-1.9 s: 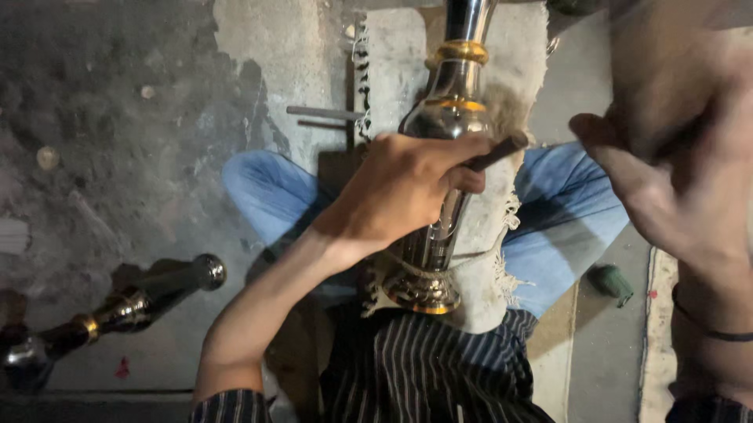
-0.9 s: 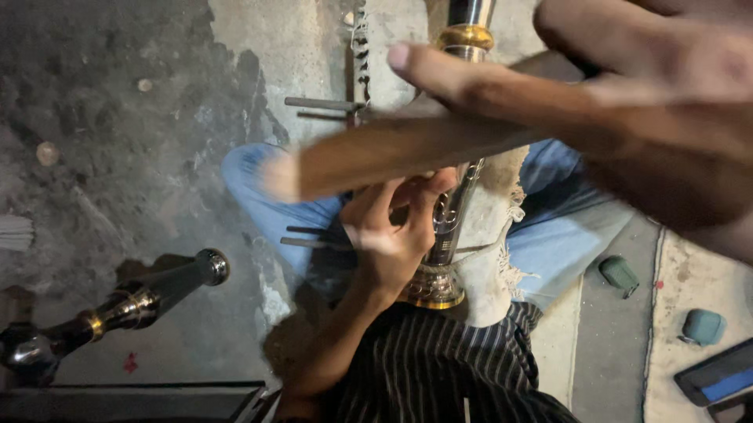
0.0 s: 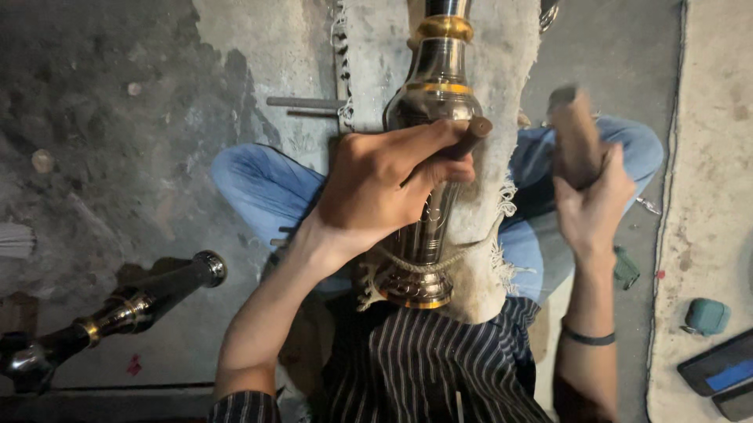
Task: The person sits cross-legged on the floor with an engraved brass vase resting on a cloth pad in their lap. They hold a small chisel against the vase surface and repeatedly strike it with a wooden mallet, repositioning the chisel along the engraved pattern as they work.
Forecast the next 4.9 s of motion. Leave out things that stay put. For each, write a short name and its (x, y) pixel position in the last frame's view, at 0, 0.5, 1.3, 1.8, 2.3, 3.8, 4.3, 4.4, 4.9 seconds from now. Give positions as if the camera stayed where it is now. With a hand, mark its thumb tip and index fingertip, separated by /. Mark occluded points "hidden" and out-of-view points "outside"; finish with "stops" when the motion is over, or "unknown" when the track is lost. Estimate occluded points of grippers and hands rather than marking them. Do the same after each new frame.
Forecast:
wooden mallet: (579, 147) (602, 78) (597, 162) (588, 135) (500, 117) (620, 137) (581, 96) (716, 70) (607, 139)
small metal chisel: (462, 143) (480, 146) (499, 173) (485, 164) hidden (479, 155) (485, 146) (487, 145) (513, 163)
left hand: (461, 164)/(473, 130) (447, 158)/(477, 140) (468, 167)/(544, 149) (461, 167)/(497, 154) (441, 172)/(451, 159) (477, 171)/(495, 132) (448, 163)/(481, 130) (449, 163)/(488, 130) (452, 183)/(522, 148)
right hand: (560, 151)/(596, 135) (574, 132)/(602, 19) (572, 162)/(617, 158) (598, 165)/(642, 90) (547, 119)/(482, 52) (549, 170)/(567, 147) (572, 129)/(587, 77) (597, 111)/(677, 3) (561, 147)/(601, 114)

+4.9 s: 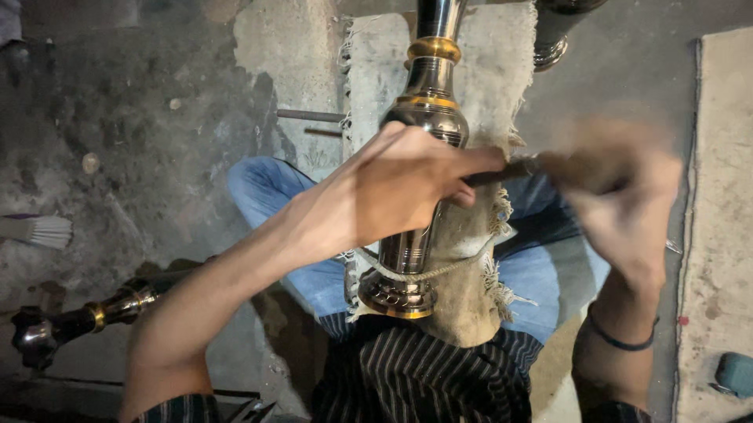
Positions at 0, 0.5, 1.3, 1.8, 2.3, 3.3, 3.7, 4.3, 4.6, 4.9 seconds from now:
wooden mallet: (594, 159) (622, 171) (471, 156) (555, 123) (617, 121) (645, 178) (571, 206) (590, 172) (553, 140) (490, 153)
small metal chisel: (494, 175) (484, 185) (427, 186) (391, 186) (460, 174) (490, 188) (495, 214) (488, 195) (470, 185) (446, 188)
left hand: (436, 192)/(502, 161) (442, 190)/(497, 173) (413, 205)/(423, 193) (404, 198)/(409, 183) (431, 192)/(454, 163) (438, 192)/(504, 173) (440, 207)/(522, 191) (414, 196)/(490, 178) (416, 216)/(455, 177) (416, 208)/(436, 178)
right hand: (550, 166)/(586, 134) (577, 179)/(618, 130) (518, 127)/(469, 92) (581, 164)/(584, 90) (576, 158)/(613, 119) (578, 192)/(628, 145) (532, 209)/(586, 186) (564, 184)/(604, 146) (557, 167)/(566, 99) (556, 150)/(498, 104)

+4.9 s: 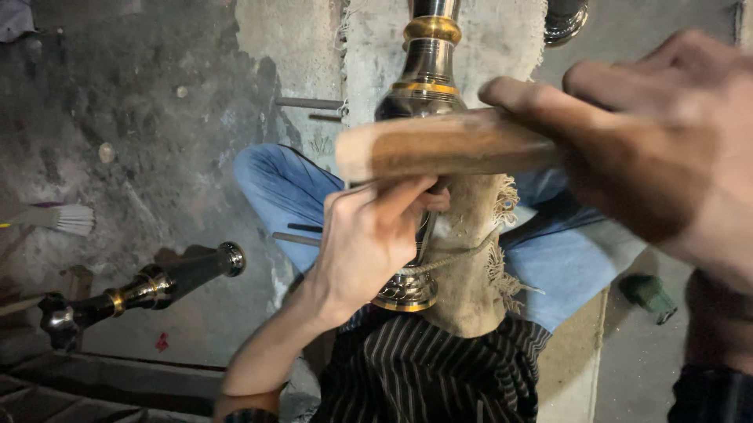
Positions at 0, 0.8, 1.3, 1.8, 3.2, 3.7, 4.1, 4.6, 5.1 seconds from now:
wooden mallet: (494, 141) (496, 47) hidden hidden (669, 232) (593, 218) (631, 197) (566, 138) (495, 150)
small metal chisel: (446, 179) (368, 190) (321, 159) (457, 170) (503, 215) (503, 215) (499, 202) (477, 184) hidden
engraved brass vase: (421, 108) (421, 108) (419, 117) (416, 125) stops
left hand: (415, 199)/(435, 169) (385, 205)/(388, 196) (352, 171)/(339, 154) (447, 190)/(465, 155) (454, 206)/(528, 196) (446, 197)/(529, 196) (452, 189)/(512, 180) (443, 193)/(471, 177) (437, 198)/(434, 172)
right hand: (566, 137)/(502, 88) (517, 96)/(483, 40) unknown

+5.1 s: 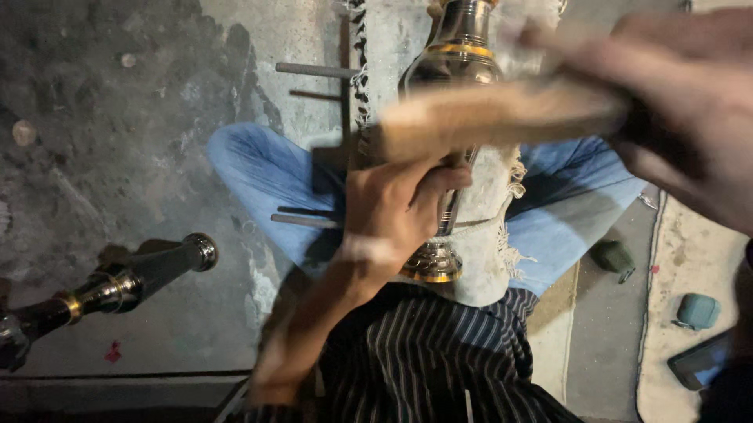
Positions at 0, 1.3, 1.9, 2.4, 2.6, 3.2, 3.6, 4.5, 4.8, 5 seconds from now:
wooden mallet: (524, 115) (449, 165) (656, 84) (621, 176) (624, 217) (593, 260) (686, 286) (689, 205) (619, 165) (641, 133)
small metal chisel: hidden hidden (360, 149) (528, 197) (536, 221) (522, 229) (534, 229) (531, 191) (519, 176) (500, 165)
left hand: (458, 167)/(459, 139) (447, 188)/(443, 174) (396, 167)/(391, 158) (497, 196)/(559, 181) (496, 230)/(575, 215) (488, 234)/(562, 236) (503, 220)/(571, 228) (491, 190)/(553, 170) (491, 190)/(523, 164) (480, 184)/(500, 155)
right hand: (572, 132)/(532, 33) (537, 129)/(432, 108) (620, 141)/(668, 64) (570, 186)/(602, 172) (565, 209)/(604, 201) (544, 248)/(601, 242) (587, 244)/(654, 249) (607, 215)/(699, 186) (625, 194)/(670, 158) (625, 171)/(657, 99)

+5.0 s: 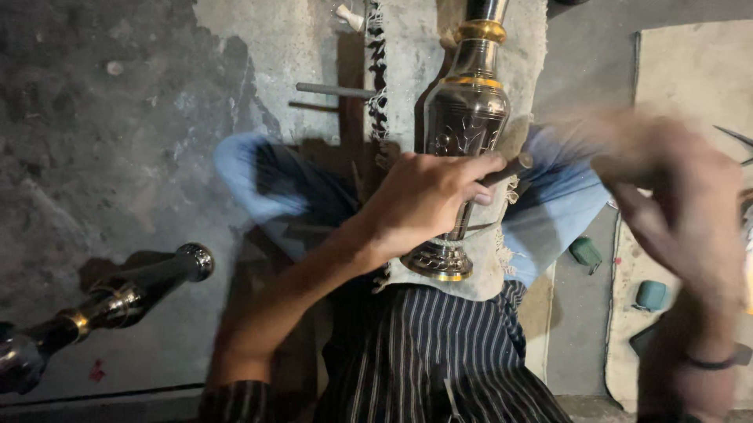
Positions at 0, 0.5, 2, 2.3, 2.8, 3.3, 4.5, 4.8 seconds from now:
wooden mallet: (618, 147) (521, 138) (507, 71) (471, 140) (533, 141) (646, 177) (609, 178) (592, 132)
small metal chisel: (500, 174) hidden (419, 186) (444, 190) (485, 196) (525, 202) (502, 189) (484, 178)
left hand: (482, 191)/(501, 166) (456, 192)/(466, 173) (442, 188)/(433, 186) (448, 190)/(441, 188) (457, 186)/(467, 182) (489, 201)/(539, 193) (481, 195)/(509, 181) (471, 187)/(485, 170)
right hand: (605, 179)/(630, 120) (593, 149)/(541, 85) (570, 108)/(534, 58) (548, 104)/(448, 75) (589, 142)/(560, 89) (572, 201)/(597, 185) (606, 194)/(648, 140) (594, 174)/(604, 108)

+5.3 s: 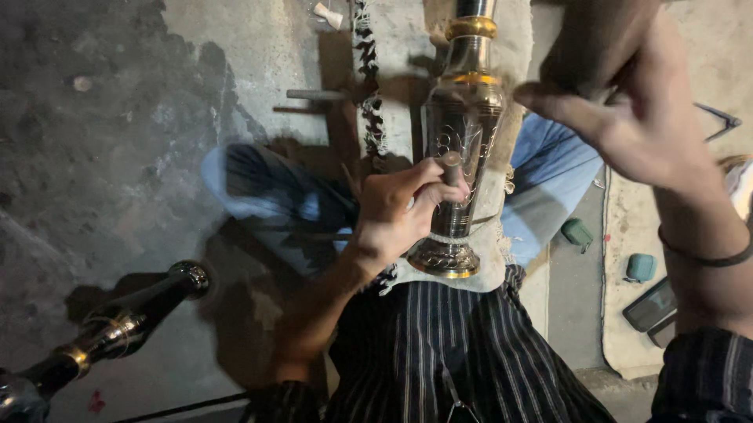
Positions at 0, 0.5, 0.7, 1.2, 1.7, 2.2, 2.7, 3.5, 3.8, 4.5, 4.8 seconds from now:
wooden mallet: (600, 41) (460, 126) (451, 126) (548, 169) (622, 112) (521, 23) (447, 94) (653, 114) (656, 173) (715, 240) (674, 224)
small metal chisel: (453, 172) (433, 180) (433, 185) (381, 162) (418, 157) (427, 167) (435, 162) (506, 176) (511, 194) (508, 210) (504, 205)
left hand: (453, 183)/(454, 177) (443, 186)/(445, 189) (442, 190)/(441, 190) (404, 178)/(397, 169) (440, 172)/(435, 169) (447, 180)/(442, 176) (455, 177)/(450, 173) (488, 183)/(524, 166) (489, 198)/(534, 182) (465, 194)/(524, 201) (461, 184)/(522, 193)
right hand: (544, 117)/(535, 55) (521, 118)/(439, 82) (526, 115)/(454, 63) (517, 184)/(543, 139) (532, 157)/(560, 127) (535, 96)/(546, 17) (542, 110)/(472, 52) (570, 166)/(601, 124) (624, 186)/(664, 164) (618, 206)/(694, 192) (611, 198)/(632, 193)

